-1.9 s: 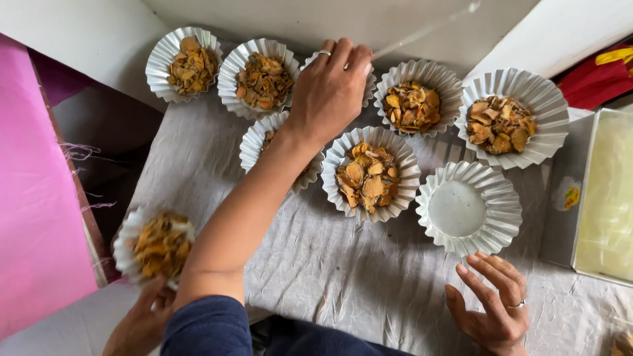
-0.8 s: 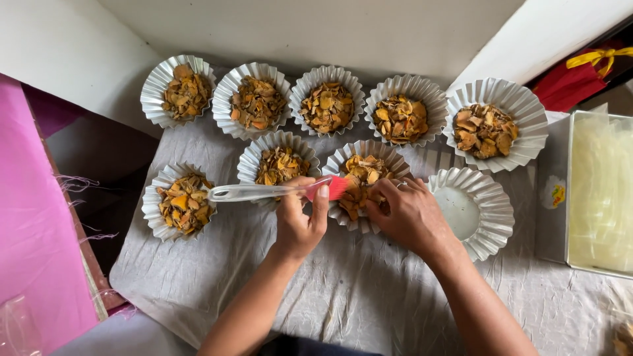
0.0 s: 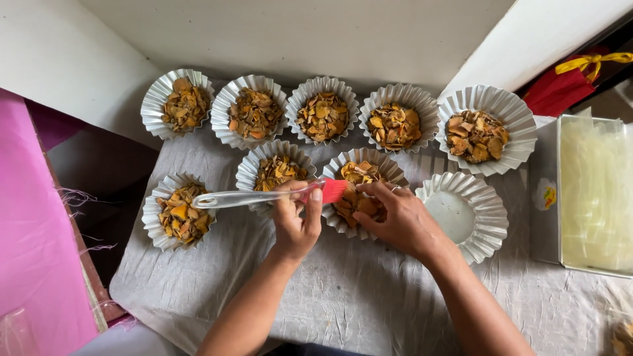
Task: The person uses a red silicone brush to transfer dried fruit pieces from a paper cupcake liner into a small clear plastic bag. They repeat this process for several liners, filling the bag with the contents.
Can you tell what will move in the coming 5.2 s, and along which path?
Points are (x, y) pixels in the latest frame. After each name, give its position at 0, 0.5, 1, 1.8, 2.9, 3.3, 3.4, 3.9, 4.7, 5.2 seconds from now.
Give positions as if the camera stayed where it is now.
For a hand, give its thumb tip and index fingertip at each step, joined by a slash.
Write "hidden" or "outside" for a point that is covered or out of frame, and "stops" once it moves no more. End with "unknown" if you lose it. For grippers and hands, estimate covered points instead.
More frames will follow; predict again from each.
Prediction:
red silicone brush with clear handle: (270, 197) (289, 202) (283, 200) (286, 210) (295, 205) (289, 209) (308, 225) (300, 206) (291, 211) (297, 198)
dried orange-brown slice: (367, 206) (370, 190) (446, 207) hidden (448, 204) stops
dried orange-brown slice: hidden hidden hidden hidden hidden hidden hidden hidden (375, 181) (486, 187)
left hand: (317, 194)/(306, 186) (332, 198)/(321, 192) (328, 192)/(317, 185) (330, 193)/(319, 188) (335, 191)/(324, 187) (336, 196)/(324, 190) (356, 206)/(343, 201) (340, 194)/(328, 188) (332, 196)/(318, 190) (335, 185)/(323, 180)
right hand: (360, 220)/(359, 192) (375, 199)/(372, 180) (433, 217)/(446, 192) (369, 183)/(372, 179) (365, 194)/(369, 185) (370, 187)/(373, 187) (370, 193)/(368, 195) (464, 202)/(466, 202) (375, 185)/(374, 184) (503, 192)/(505, 184)

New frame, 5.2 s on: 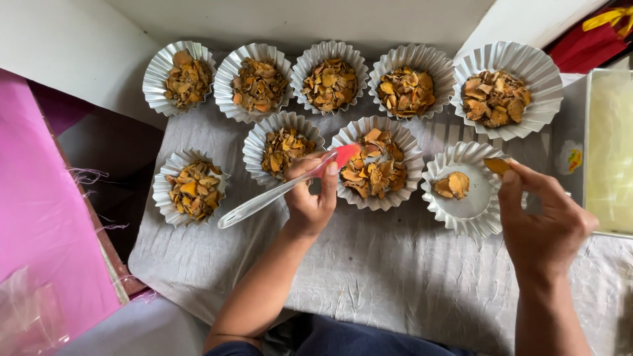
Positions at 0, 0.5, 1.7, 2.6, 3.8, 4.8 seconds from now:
red silicone brush with clear handle: (291, 184) (296, 186) (323, 191) (298, 188) (279, 183) (280, 173)
dried orange-brown slice: (497, 165) (463, 154) (463, 154) (463, 154) (463, 154) hidden
dried orange-brown slice: hidden hidden (432, 159) (471, 184) (471, 184) hidden
left hand: (332, 169)/(318, 163) (338, 173)/(325, 167) (364, 170)/(358, 165) (347, 169)/(335, 163) (324, 165)/(311, 160) (325, 160)/(311, 150)
right hand: (515, 171)/(517, 162) (437, 221)/(451, 197) (451, 170)/(450, 165) (382, 161)/(384, 156) (362, 156)/(363, 150) (433, 150)/(432, 136)

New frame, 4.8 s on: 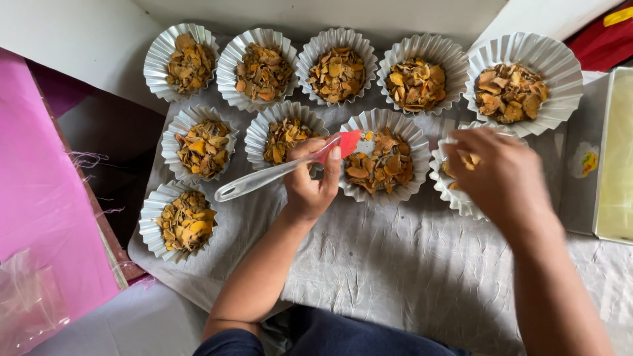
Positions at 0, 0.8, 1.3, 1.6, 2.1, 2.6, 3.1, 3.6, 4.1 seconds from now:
red silicone brush with clear handle: (289, 166) (325, 188) (304, 179) (309, 181) (329, 180) (303, 179) (300, 176) (299, 179) (309, 176)
left hand: (336, 154)/(322, 143) (362, 165)/(355, 162) (348, 161)/(334, 155) (354, 162)/(342, 157) (373, 169)/(364, 163) (348, 162)/(335, 155) (344, 159)/(331, 152) (344, 158)/(331, 152) (351, 156)/(343, 151)
right hand: (448, 148)/(448, 133) (393, 161)/(397, 158) (446, 166)/(455, 158) (388, 168)/(409, 169) (393, 172)/(395, 160) (514, 172)/(519, 167) (407, 179)/(410, 161) (368, 166)/(372, 165) (464, 171)/(476, 173)

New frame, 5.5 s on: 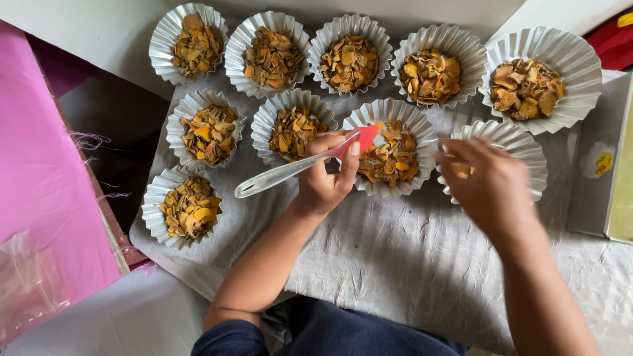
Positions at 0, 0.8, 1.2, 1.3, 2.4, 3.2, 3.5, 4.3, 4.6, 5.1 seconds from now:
red silicone brush with clear handle: (309, 162) (333, 171) (304, 161) (300, 160) (307, 158) (303, 155) (312, 157) (308, 161) stops
left hand: (355, 150)/(342, 140) (375, 157)/(370, 151) (349, 145)/(336, 138) (346, 142)/(333, 136) (353, 141)/(341, 135) (352, 139)/(339, 134) (358, 144)/(346, 137) stops
right hand: (439, 160)/(439, 143) (432, 154)/(437, 140) (456, 168)/(466, 143) (392, 152)/(393, 134) (395, 150)/(393, 135) (488, 175)/(491, 172) (420, 171)/(420, 149) (477, 156)/(472, 154) (459, 169)/(464, 148) (389, 163)/(393, 155)

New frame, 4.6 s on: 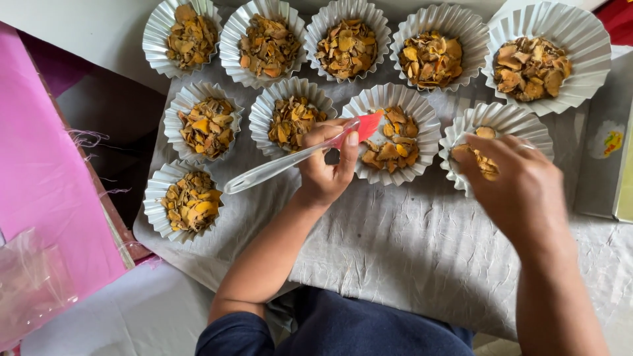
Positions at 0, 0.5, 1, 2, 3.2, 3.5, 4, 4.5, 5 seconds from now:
red silicone brush with clear handle: (305, 153) (302, 155) (321, 155) (335, 167) (344, 154) (322, 153) (314, 147) (345, 136) (334, 146)
left hand: (354, 139)/(341, 132) (353, 137)/(339, 131) (368, 137)/(360, 128) (391, 148)/(380, 142) (390, 143)/(377, 137) (375, 137)/(361, 131) (360, 131)/(346, 126) (387, 138)/(376, 130) (379, 139)/(370, 129)
right hand: (458, 156)/(464, 135) (387, 152)/(391, 144) (436, 135)/(444, 125) (402, 130)/(404, 122) (403, 128)/(403, 122) (502, 139)/(507, 131) (376, 163)/(376, 146) (419, 124)/(415, 123) (485, 143)/(478, 137)

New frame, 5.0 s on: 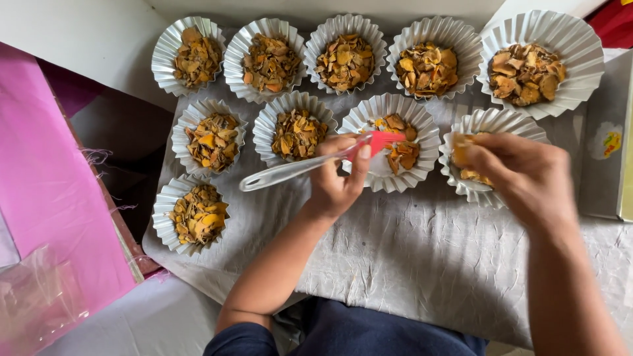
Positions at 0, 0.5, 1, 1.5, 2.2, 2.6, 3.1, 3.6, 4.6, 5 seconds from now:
red silicone brush with clear handle: (322, 160) (303, 159) (303, 165) (301, 154) (305, 161) (327, 164) (330, 159) (313, 159) (307, 149) (305, 151)
left hand: (366, 152)/(356, 144) (353, 145)/(339, 139) (355, 152)/(340, 144) (351, 147)/(341, 134) (352, 149)/(338, 142) (373, 153)/(357, 146) (369, 147)/(359, 140) (357, 141)/(344, 136) (353, 137)/(341, 129) (351, 137)/(338, 130)
right hand: (468, 153)/(463, 147) (395, 164)/(406, 163) (393, 153)/(396, 144) (490, 177)/(497, 153) (390, 160)/(391, 156) (399, 150)/(401, 137) (414, 150)/(418, 126) (404, 154)/(406, 154) (500, 150)/(501, 145) (390, 141)/(392, 134)

